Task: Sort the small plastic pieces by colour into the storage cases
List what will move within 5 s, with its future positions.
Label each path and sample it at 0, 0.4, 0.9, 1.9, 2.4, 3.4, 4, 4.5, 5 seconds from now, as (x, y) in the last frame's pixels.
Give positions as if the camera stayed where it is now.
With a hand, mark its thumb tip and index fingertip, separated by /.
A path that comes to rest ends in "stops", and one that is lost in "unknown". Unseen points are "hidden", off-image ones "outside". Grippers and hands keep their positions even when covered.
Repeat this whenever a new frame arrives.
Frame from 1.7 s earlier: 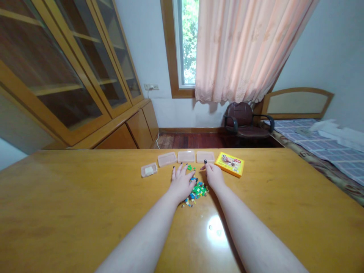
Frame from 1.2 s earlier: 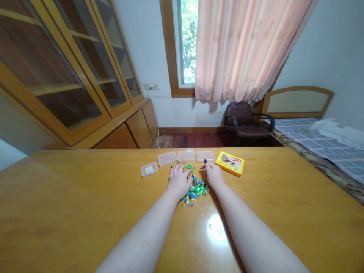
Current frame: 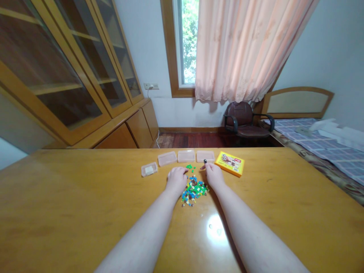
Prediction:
left hand: (184, 175)/(188, 171) (182, 174)/(184, 172) (183, 175)/(186, 171) (194, 185)/(204, 184) (191, 180)/(198, 182) (185, 174)/(187, 167) (190, 180)/(199, 183) (189, 179)/(196, 176) (188, 178)/(194, 174)
right hand: (206, 164)/(202, 170) (198, 168)/(195, 174) (197, 169)/(195, 172) (204, 163)/(199, 168) (203, 164)/(199, 169) (203, 164)/(199, 169) (202, 165)/(199, 169) (202, 165)/(198, 169) (200, 166)/(197, 173)

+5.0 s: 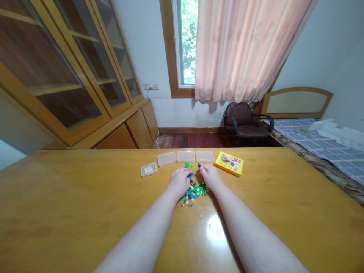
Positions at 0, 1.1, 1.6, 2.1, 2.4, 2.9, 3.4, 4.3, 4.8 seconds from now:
left hand: (187, 178)/(193, 174) (188, 178)/(193, 176) (189, 179)/(195, 175) (188, 177)/(191, 170) (188, 177)/(193, 172) (206, 203)/(211, 190) (207, 201)/(211, 194) (202, 185)/(204, 178) (208, 196)/(209, 184)
right hand: (200, 166)/(197, 173) (197, 172)/(192, 169) (198, 173)/(193, 169) (195, 177)/(190, 169) (199, 171)/(195, 167) (200, 167)/(196, 166) (200, 166)/(197, 166) (205, 162)/(201, 161) (204, 162)/(201, 162)

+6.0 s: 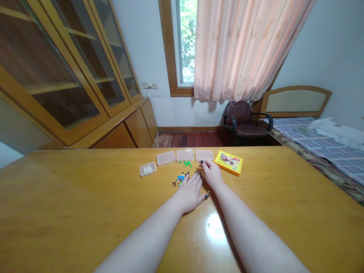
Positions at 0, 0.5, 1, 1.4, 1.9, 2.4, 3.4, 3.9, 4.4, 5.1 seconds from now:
left hand: (207, 196)/(204, 179) (185, 173)/(189, 170) (189, 176)/(192, 171) (188, 176)/(193, 172) (183, 176)/(190, 175) (182, 175)/(188, 174) (183, 175)/(188, 176) (182, 174)/(188, 173) (181, 174)/(186, 172) (183, 175)/(189, 176)
right hand: (202, 162)/(198, 163) (202, 162)/(199, 166) (199, 180)/(199, 189) (203, 164)/(202, 169) (199, 176)/(193, 176) (199, 174)/(192, 172) (197, 173)/(193, 171) (198, 173)/(192, 171) (199, 173)/(192, 172) (198, 176)/(192, 178)

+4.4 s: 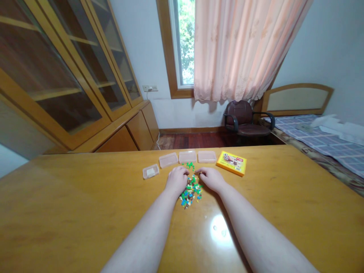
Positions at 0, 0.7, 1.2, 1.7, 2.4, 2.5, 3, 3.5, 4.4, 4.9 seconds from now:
left hand: (184, 175)/(190, 174) (186, 176)/(192, 178) (185, 175)/(191, 176) (184, 175)/(190, 175) (184, 176)/(191, 179) (185, 177)/(191, 181) (185, 175)/(190, 179) (181, 174)/(185, 177) (182, 174)/(185, 177) (176, 173)/(180, 171)
right hand: (202, 174)/(196, 173) (202, 177)/(196, 179) (200, 177)/(194, 174) (201, 177)/(194, 176) (201, 179)/(194, 180) (200, 180)/(195, 182) (201, 176)/(194, 177) stops

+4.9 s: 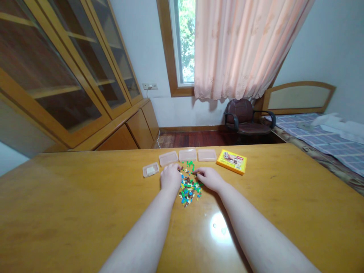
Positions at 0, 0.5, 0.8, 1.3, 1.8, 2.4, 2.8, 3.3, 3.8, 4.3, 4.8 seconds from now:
left hand: (176, 171)/(180, 169) (180, 172)/(185, 167) (180, 172)/(184, 171) (181, 172)/(185, 174) (182, 173)/(185, 175) (182, 173)/(187, 173) (184, 175)/(189, 179) (183, 174)/(189, 175) (183, 174)/(189, 177) (182, 174)/(187, 176) (182, 173)/(187, 173)

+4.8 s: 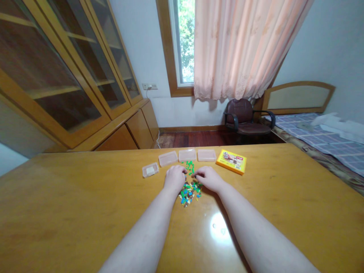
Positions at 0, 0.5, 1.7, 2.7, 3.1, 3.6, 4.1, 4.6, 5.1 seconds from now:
left hand: (182, 174)/(187, 173) (185, 175)/(191, 176) (185, 174)/(191, 173) (185, 174)/(190, 174) (184, 174)/(190, 173) (187, 174)/(193, 176) (189, 179)/(194, 184) stops
right hand: (197, 177)/(192, 178) (196, 176)/(195, 177) (197, 173)/(193, 170) (197, 173)/(193, 172) (197, 173)/(193, 172) (197, 172)/(193, 172) (196, 170)/(198, 178) (197, 171)/(200, 179) (196, 173)/(199, 181)

